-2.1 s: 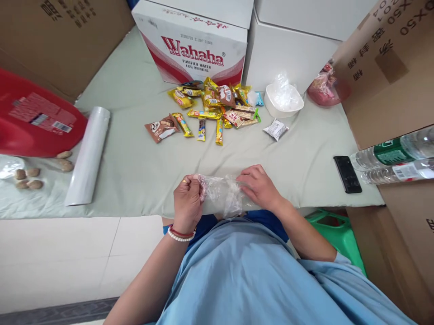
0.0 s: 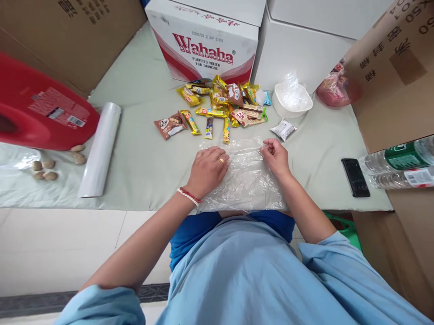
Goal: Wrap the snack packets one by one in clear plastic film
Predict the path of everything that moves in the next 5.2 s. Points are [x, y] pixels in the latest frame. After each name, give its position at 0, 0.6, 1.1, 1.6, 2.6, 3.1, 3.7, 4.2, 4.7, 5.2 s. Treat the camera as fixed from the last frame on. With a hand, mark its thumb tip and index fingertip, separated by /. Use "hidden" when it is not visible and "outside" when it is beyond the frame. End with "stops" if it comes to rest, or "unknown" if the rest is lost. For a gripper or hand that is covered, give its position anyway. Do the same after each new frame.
left hand: [226, 163]/[228, 158] [216, 161]/[218, 153] [210, 203]/[215, 196] [211, 195]/[213, 195] [209, 228]/[215, 224] [229, 171]/[224, 155] [220, 168]/[215, 152] stops
right hand: [262, 148]/[264, 143] [234, 196]/[231, 197] [227, 170]/[223, 162] [228, 170]/[223, 166] [230, 168]/[224, 167] [249, 167]/[247, 155] [255, 177]/[252, 162] [257, 132]/[256, 127] [225, 119]/[225, 113] [176, 132]/[174, 125]

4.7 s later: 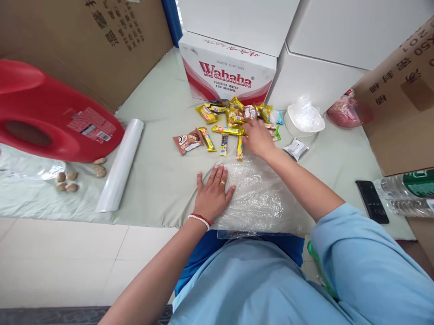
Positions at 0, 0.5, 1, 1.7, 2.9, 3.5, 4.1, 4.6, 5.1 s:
blue snack packet: [280, 117] [280, 117] [280, 117] [279, 119] [287, 123] [298, 140] [250, 127] [260, 119] [276, 183]
brown snack packet: [250, 112] [250, 112] [254, 114] [250, 128] [250, 128] [250, 128] [251, 124] [252, 122] [255, 188]
brown snack packet: [187, 142] [190, 144] [200, 144] stops
right hand: [241, 137]/[240, 131] [193, 148]/[191, 141] [255, 118]/[256, 107] [287, 113]/[282, 114] [293, 123]/[298, 117] [303, 139]/[309, 136] [261, 130]/[255, 126] [257, 126]/[255, 120] [269, 179]/[270, 186]

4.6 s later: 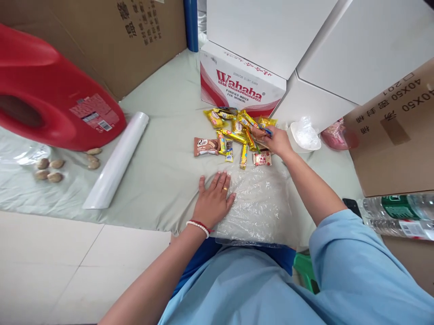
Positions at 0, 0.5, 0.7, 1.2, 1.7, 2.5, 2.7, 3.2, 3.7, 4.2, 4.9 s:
blue snack packet: [265, 131] [276, 193] [295, 185] [272, 177] [258, 193] [282, 190] [278, 198] [259, 201] [253, 200] [251, 200] [254, 197]
brown snack packet: [258, 133] [256, 197] [257, 195] [257, 195] [248, 192] [275, 184] [271, 195] [250, 198] [244, 197] [242, 197] [245, 197]
right hand: [263, 138]/[261, 132] [273, 190]/[271, 196] [294, 185]/[290, 184] [277, 181]/[275, 180] [251, 207]/[253, 183] [279, 196]/[277, 175] [277, 204]/[275, 187] [258, 207]/[251, 185] [253, 213]/[247, 194] [256, 206]/[247, 194] [258, 208]/[248, 192]

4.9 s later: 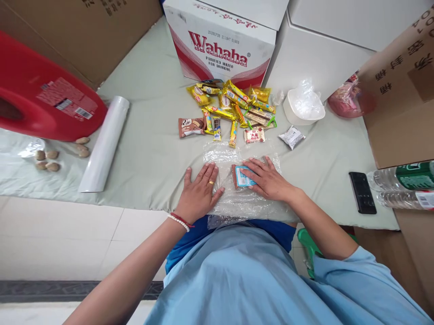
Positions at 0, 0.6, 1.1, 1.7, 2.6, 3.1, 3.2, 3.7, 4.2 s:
clear plastic film sheet: [241, 188] [241, 188] [245, 173] [238, 171] [247, 176] [244, 174] [243, 173] [244, 175] [251, 169]
left hand: [222, 188]/[219, 167] [224, 231]/[231, 212] [214, 197]/[215, 194] [201, 159]/[197, 151] [246, 178]/[247, 173] [237, 187]/[241, 188] [225, 189]/[231, 188] [223, 178]/[218, 176] [251, 184]/[255, 179]
right hand: [249, 186]/[238, 171] [280, 209]/[278, 196] [285, 189]/[284, 192] [276, 163]/[275, 162] [247, 160]/[248, 163] [253, 181]/[240, 177] [251, 185]/[240, 177] [248, 195]/[240, 185] [257, 191]/[251, 189]

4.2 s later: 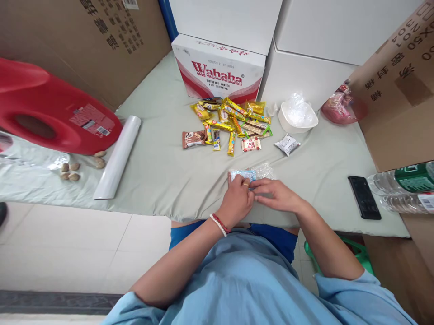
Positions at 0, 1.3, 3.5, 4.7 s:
clear plastic film sheet: [273, 110] [273, 110] [273, 110] [242, 188]
left hand: [248, 190]/[252, 185] [235, 182]/[234, 179] [216, 188]/[219, 185] [227, 197]/[223, 197]
right hand: [254, 195]/[248, 195] [239, 184]/[235, 184] [318, 97]/[318, 102] [250, 184]/[256, 187]

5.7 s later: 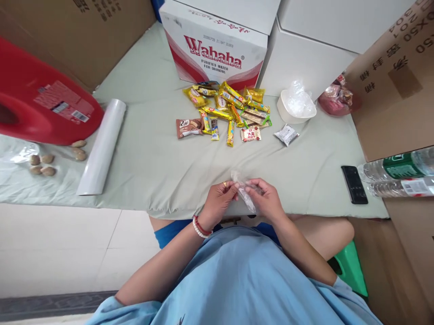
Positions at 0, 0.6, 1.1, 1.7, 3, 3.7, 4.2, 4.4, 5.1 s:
clear plastic film sheet: [243, 192] [243, 184] [239, 178] [237, 186] [237, 185] [240, 177] [243, 180] [240, 179] [234, 180]
left hand: [242, 183]/[239, 193] [221, 180]/[221, 188] [246, 184]/[241, 186] [214, 175]/[208, 182] [202, 162]/[193, 157] [211, 194]/[211, 170] [226, 172]/[222, 155] [224, 172]/[220, 155] [216, 171]/[214, 153]
right hand: [246, 190]/[246, 186] [264, 179]/[262, 183] [254, 185]/[250, 186] [269, 180]/[269, 180] [273, 197]/[276, 186] [275, 147]/[275, 144] [219, 221]/[212, 204] [235, 190]/[230, 175] [193, 125]/[187, 123]

